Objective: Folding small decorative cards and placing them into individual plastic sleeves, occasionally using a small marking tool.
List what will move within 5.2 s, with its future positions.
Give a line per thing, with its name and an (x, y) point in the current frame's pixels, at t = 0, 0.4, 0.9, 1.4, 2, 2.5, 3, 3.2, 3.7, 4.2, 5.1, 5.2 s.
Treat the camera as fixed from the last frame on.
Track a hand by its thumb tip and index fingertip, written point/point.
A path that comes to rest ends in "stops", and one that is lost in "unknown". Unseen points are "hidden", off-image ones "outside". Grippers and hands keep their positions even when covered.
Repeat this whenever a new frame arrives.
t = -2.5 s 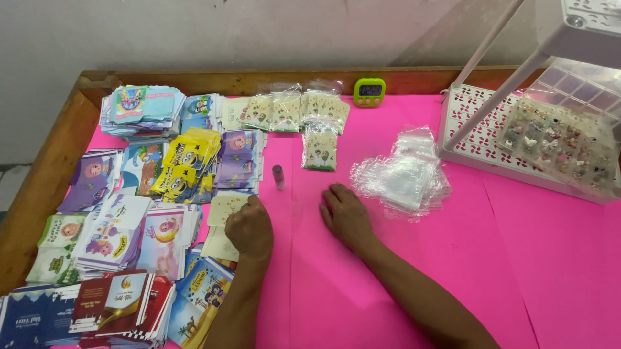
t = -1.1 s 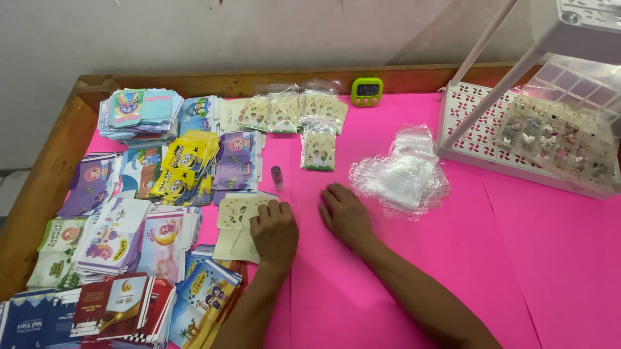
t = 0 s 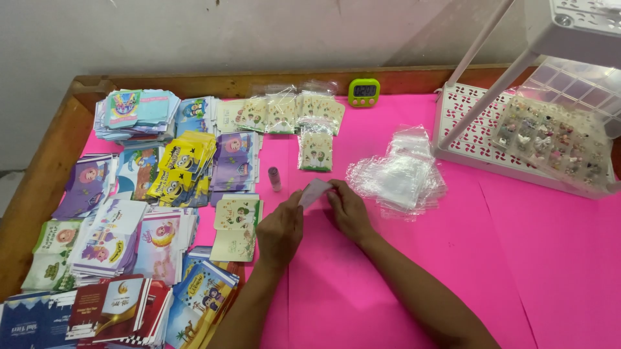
cream printed card with white back: (313, 192) (310, 202) (312, 218) (313, 219) (312, 220) (311, 221) (312, 221) (312, 222) (311, 222) (311, 222) (319, 224) (319, 225)
small purple glue stick: (275, 179) (275, 179) (275, 179) (275, 179) (275, 181) (278, 181) (274, 185) (274, 186) (272, 190) (275, 191) (281, 192) (287, 192)
left hand: (297, 206)/(299, 192) (299, 207)/(287, 188) (299, 219)/(294, 193) (279, 199)/(258, 178) (280, 190)/(273, 187) (278, 194)/(272, 188) (275, 187)/(269, 181) (274, 186)/(267, 181) (278, 186)/(271, 184) (280, 187)/(272, 184) (285, 189)/(277, 184) (287, 190)/(282, 184)
right hand: (329, 192)/(326, 185) (337, 188)/(333, 181) (332, 194)/(327, 189) (330, 192)/(326, 189) (326, 196)/(323, 197) (321, 195)/(317, 197) (313, 202)/(305, 201) (309, 205)/(298, 202) (301, 220)/(303, 207) (303, 226)/(299, 207) (317, 227)/(304, 211) (317, 228)/(304, 213)

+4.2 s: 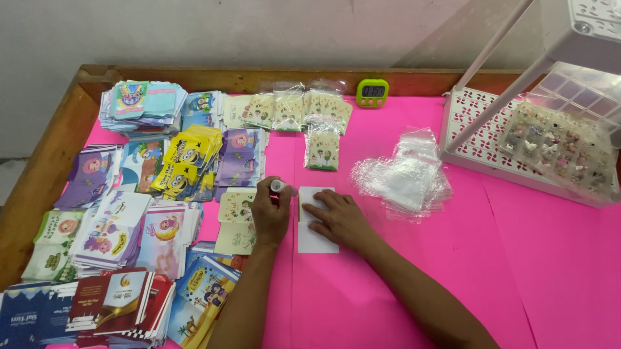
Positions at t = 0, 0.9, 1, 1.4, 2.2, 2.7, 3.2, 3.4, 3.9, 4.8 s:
small purple glue stick: (282, 188) (288, 189) (295, 189) (305, 187) (314, 180) (323, 179) (334, 179) (343, 179) (337, 179) (295, 169)
left hand: (288, 185)/(279, 181) (293, 187)/(285, 181) (295, 188)/(290, 181) (313, 189)/(304, 177) (318, 189)/(312, 173) (326, 189)/(321, 174) (336, 191)/(335, 175) (344, 190)/(343, 177) (342, 186)/(340, 173) (297, 183)/(287, 153)
right hand: (309, 225)/(305, 206) (323, 226)/(310, 209) (322, 226)/(310, 211) (320, 226)/(314, 210) (317, 227)/(310, 212) (318, 227)/(312, 212) (318, 226)/(318, 217) (318, 227)/(318, 217) (320, 227)/(321, 219) (318, 225)/(314, 212)

